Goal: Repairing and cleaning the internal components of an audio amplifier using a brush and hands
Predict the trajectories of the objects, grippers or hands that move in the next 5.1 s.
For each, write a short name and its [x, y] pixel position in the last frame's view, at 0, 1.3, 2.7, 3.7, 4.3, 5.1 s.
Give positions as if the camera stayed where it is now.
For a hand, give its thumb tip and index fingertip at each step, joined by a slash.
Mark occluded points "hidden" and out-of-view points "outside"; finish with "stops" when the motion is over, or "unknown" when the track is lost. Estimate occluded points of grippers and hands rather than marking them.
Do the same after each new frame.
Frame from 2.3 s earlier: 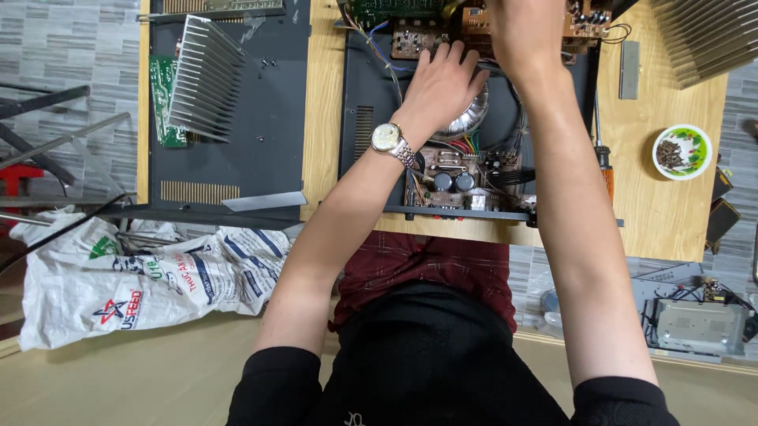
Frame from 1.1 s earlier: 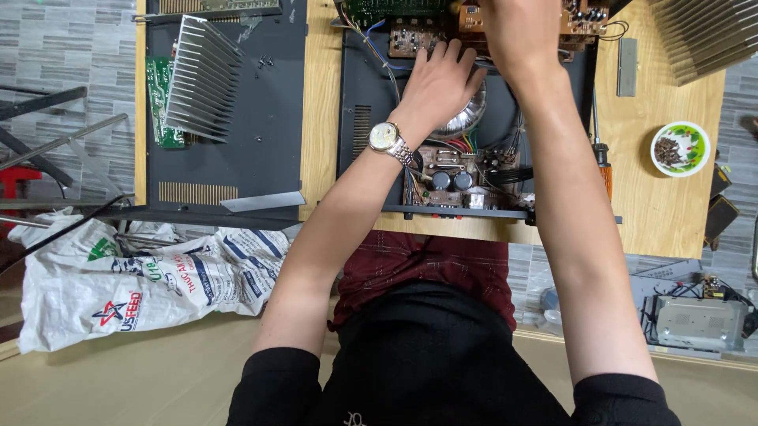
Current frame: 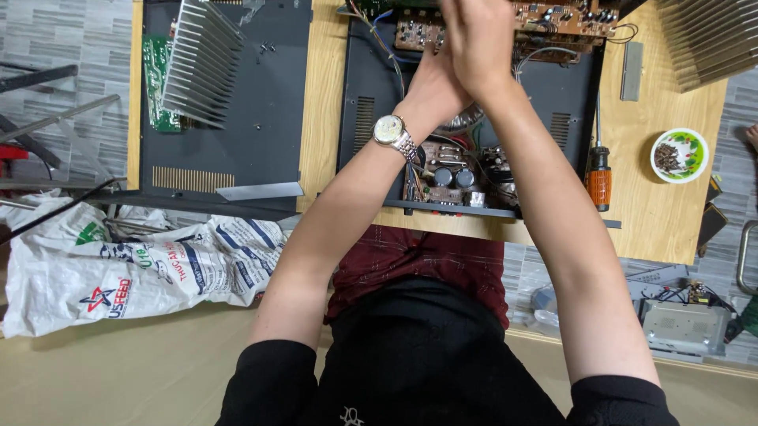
left hand: [484, 76]/[487, 42] [490, 55]/[475, 47] [489, 57]/[475, 53] [489, 58]/[478, 45] [488, 60]/[474, 53] [490, 60]/[475, 55]

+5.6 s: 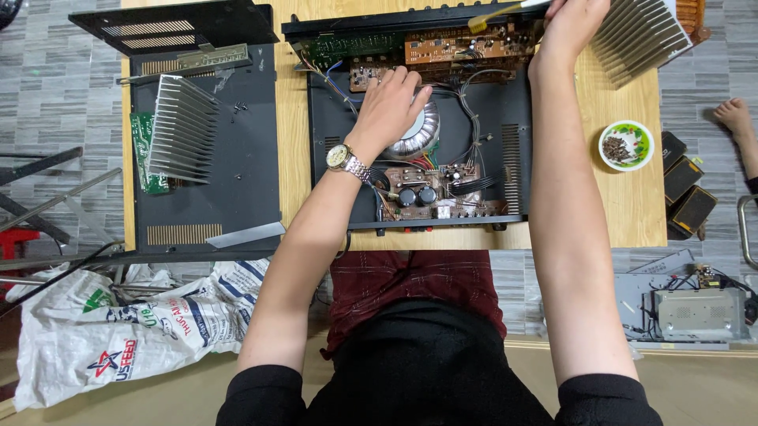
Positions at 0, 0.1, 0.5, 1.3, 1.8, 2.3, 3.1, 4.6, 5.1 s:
white-handled paintbrush: [509, 2] [507, 2] [502, 2] [489, 7] [491, 8] [459, 18] [404, 35] [354, 32] [341, 51]

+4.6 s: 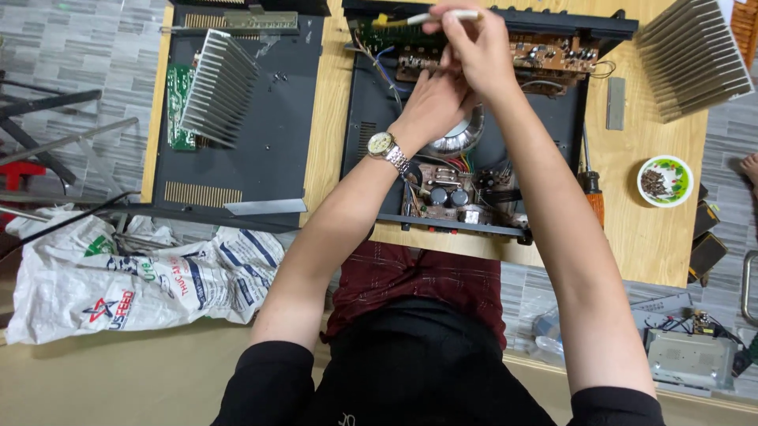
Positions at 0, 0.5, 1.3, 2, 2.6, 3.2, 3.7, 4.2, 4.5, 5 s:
white-handled paintbrush: [424, 18] [407, 35] [402, 37] [410, 23] [422, 20] [437, 23] [444, 23] [459, 37] [463, 22] [482, 28]
left hand: [476, 94]/[473, 87] [469, 94]/[470, 76] [457, 98]/[460, 92] [462, 100]/[462, 97] [478, 92]/[473, 80] [478, 92]/[470, 85] stops
right hand: [443, 18]/[430, 14] [420, 31]/[409, 30] [421, 31]/[405, 26] [432, 23]/[417, 23] [451, 11]/[439, 21] [462, 11]/[453, 20] [466, 11]/[455, 22] [468, 19]/[459, 29] [472, 13]/[465, 22] [491, 25]/[485, 26]

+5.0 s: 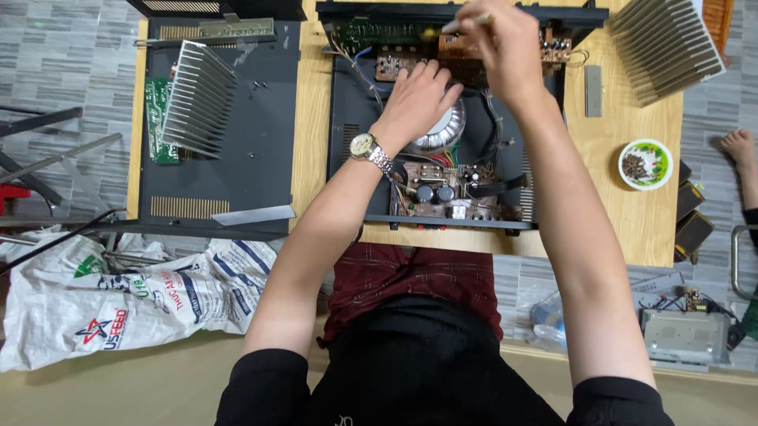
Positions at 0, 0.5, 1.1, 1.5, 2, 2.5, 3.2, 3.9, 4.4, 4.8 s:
white-handled paintbrush: [455, 26] [450, 43] [452, 41] [456, 34] [465, 23] [480, 16] [485, 19] [489, 17] [482, 19] [468, 29]
left hand: [459, 90]/[448, 84] [459, 89]/[449, 87] [436, 64]/[429, 66] [440, 68]/[426, 46] [442, 66]/[431, 39] [443, 61]/[434, 29] [449, 65]/[444, 40] [443, 68]/[443, 49] [442, 66]/[440, 38] [443, 72]/[442, 43]
right hand: [463, 23]/[457, 24] [446, 34]/[450, 35] [454, 35]/[456, 35] [460, 31]/[452, 32] [475, 15]/[466, 18] outside/[503, 15] outside/[509, 25] outside/[505, 12] [498, 9]/[480, 14] [481, 20]/[459, 28]

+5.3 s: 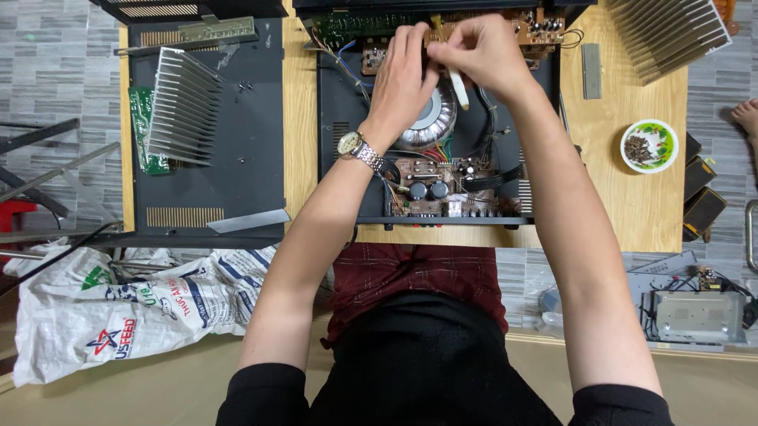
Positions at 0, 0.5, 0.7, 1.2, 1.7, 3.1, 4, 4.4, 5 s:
white-handled paintbrush: [451, 69] [448, 35] [449, 31] [443, 39] [437, 57] [440, 56] [447, 52] [444, 57] [462, 37]
left hand: [431, 63]/[427, 25] [430, 59]/[422, 38] [432, 61]/[424, 53] [432, 62]/[427, 60] [431, 63]/[426, 62] [431, 62]/[427, 62] [432, 63]/[425, 60] [430, 62]/[425, 48] [430, 61]/[424, 48]
right hand: [427, 44]/[449, 62] [449, 41]/[458, 49] [456, 35]/[467, 49] [453, 53]/[464, 66] [444, 59]/[455, 76] [448, 63]/[459, 83] [454, 62]/[465, 79] [451, 64]/[461, 86] [465, 53]/[475, 70]

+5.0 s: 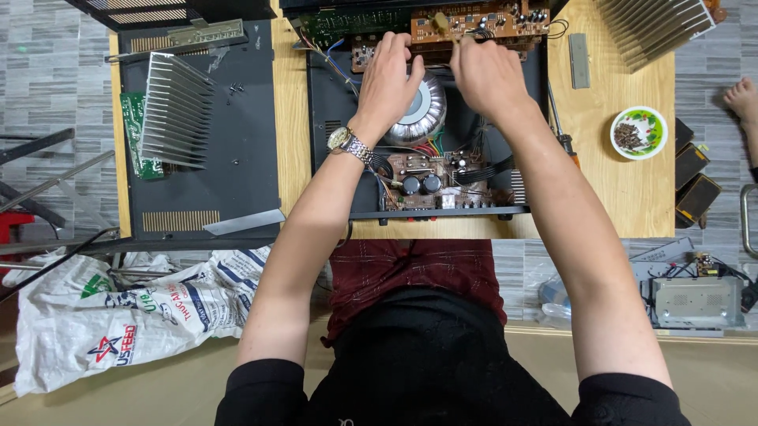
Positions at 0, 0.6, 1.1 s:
left hand: [418, 56]/[412, 44] [420, 57]/[426, 27] [419, 55]/[425, 33]

